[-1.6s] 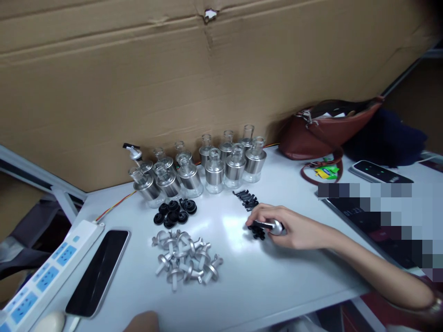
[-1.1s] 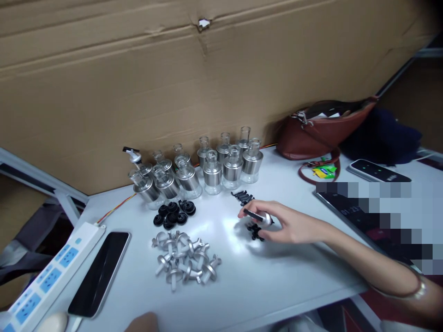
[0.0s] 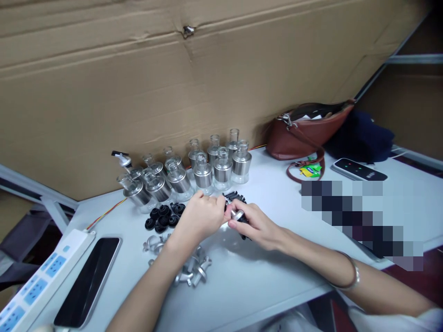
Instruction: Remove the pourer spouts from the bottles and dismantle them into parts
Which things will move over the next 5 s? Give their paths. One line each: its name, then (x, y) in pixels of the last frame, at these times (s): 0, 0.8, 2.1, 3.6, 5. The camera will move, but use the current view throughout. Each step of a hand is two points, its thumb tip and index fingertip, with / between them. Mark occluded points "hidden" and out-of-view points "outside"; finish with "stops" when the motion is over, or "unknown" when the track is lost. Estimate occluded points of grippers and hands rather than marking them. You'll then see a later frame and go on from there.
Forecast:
silver pourer spout: (235, 217) (241, 214) (204, 193) (195, 211) (177, 209)
black spout lever: (226, 203) hidden (245, 197) hidden hidden
small black spout cap: hidden hidden hidden (198, 199) (253, 222)
left hand: (228, 204)/(218, 210) (226, 198)/(219, 206) (207, 192)/(209, 193) (193, 205)/(189, 216) (175, 205)/(168, 214)
right hand: (226, 222)/(230, 221) (233, 228)/(238, 224) (242, 200)/(239, 200) (197, 194)/(194, 199) (260, 222)/(252, 228)

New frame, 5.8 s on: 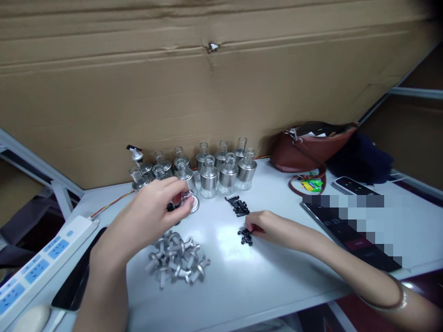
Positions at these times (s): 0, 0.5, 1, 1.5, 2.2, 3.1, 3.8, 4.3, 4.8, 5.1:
silver pourer spout: (191, 202) (227, 206) (222, 209) (208, 207) (169, 220) (144, 207) (146, 210) (185, 229) (183, 246) (182, 245)
black ribbed stopper: hidden hidden (232, 209) (223, 206) (203, 214) (195, 226) (184, 224) stops
left hand: (192, 198)/(182, 206) (217, 202)/(213, 207) (220, 204)/(207, 222) (208, 204)/(200, 211) (180, 221)/(171, 223) (151, 205)/(144, 217) (149, 211)/(145, 216) (174, 212)/(169, 214) (136, 198)/(139, 197) (121, 194)/(123, 193)
right hand: (257, 230)/(251, 236) (230, 215)/(226, 210) (227, 217)/(220, 209) (217, 203)/(219, 216) (197, 210)/(209, 235) (200, 225)/(199, 228) (179, 228)/(173, 210) (192, 232)/(194, 230) (191, 243)/(189, 242) (193, 243)/(187, 239)

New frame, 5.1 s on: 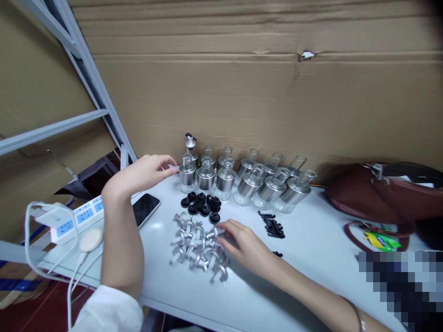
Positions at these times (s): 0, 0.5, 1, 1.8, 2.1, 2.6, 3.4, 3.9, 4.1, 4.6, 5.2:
glass bottle with steel sleeve: (191, 158) (190, 158) (182, 160) (223, 186) (255, 218) (248, 229) (248, 236) (250, 236) (252, 233) (254, 228) (262, 221)
silver pourer spout: (190, 142) (191, 142) (181, 138) (236, 138) (264, 189) (260, 206) (264, 215) (270, 218) (273, 207) (292, 199) (349, 184)
black spout lever: (190, 136) (191, 136) (180, 131) (243, 121) (270, 180) (268, 201) (272, 210) (280, 215) (281, 200) hidden hidden
left hand: (179, 169)/(177, 169) (184, 148)/(192, 150) (182, 141)/(189, 143) (239, 164)/(213, 145) (271, 214)/(248, 181) (255, 225)/(256, 198) (252, 251)/(251, 232) (253, 257)/(251, 237) (253, 254)/(260, 245) (259, 258)/(272, 232) (269, 198)/(276, 191)
right hand: (220, 238)/(214, 231) (222, 235)/(217, 232) (227, 226)/(222, 222) (267, 195)/(266, 199) (257, 194)/(280, 202) (246, 209)/(254, 201) (250, 211)/(257, 217) (255, 212)/(262, 222) (260, 195)/(275, 222) (281, 176)/(268, 195) (346, 159)/(322, 176)

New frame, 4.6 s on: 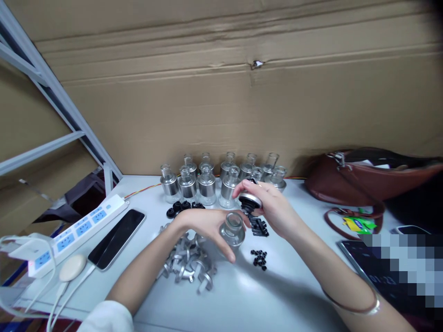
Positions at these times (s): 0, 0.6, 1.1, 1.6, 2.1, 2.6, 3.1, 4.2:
glass bottle with steel sleeve: (233, 231) (230, 226) (154, 181) (169, 171) (172, 169) stops
silver pourer spout: (250, 201) (294, 182) (325, 178) (322, 179) (310, 182) (270, 196) (242, 236) (235, 251)
black spout lever: hidden hidden hidden hidden hidden (283, 179) (247, 218) (246, 218)
small black spout cap: hidden hidden hidden hidden hidden (282, 185) hidden (242, 235)
left hand: (234, 262)/(249, 234) (230, 203)/(238, 195) (152, 155)/(143, 141) (167, 162)/(157, 155) (173, 169)/(169, 163) (177, 170)/(177, 161) (254, 253)/(238, 236) (246, 269)/(231, 251)
right hand: (239, 180)/(235, 199) (288, 159)/(275, 176) (325, 152)/(306, 167) (321, 154)/(302, 168) (308, 159)/(293, 172) (258, 181)/(266, 183) (233, 224)/(241, 222) (255, 222)/(249, 223)

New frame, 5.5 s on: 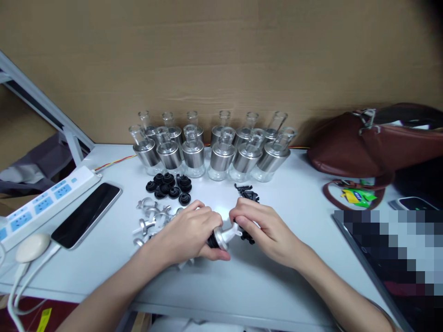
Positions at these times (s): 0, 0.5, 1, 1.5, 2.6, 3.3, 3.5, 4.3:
silver pourer spout: (224, 236) (226, 234) (221, 228) (219, 225) (219, 225) (224, 235) stops
small black spout cap: (235, 221) (242, 215) (247, 209) (246, 220) hidden hidden hidden hidden
left hand: (236, 263)/(215, 236) (236, 254)/(214, 233) (233, 248)/(213, 228) (231, 242)/(210, 225) (228, 240)/(209, 227) (236, 259)/(216, 233) (240, 264)/(214, 234) (225, 245)/(206, 238)
right hand: (235, 215)/(232, 229) (240, 208)/(240, 217) (244, 211)/(247, 214) (256, 217)/(240, 222) (257, 231)/(240, 248) (223, 235)/(228, 237) (224, 236)/(234, 246) (223, 235)/(234, 254)

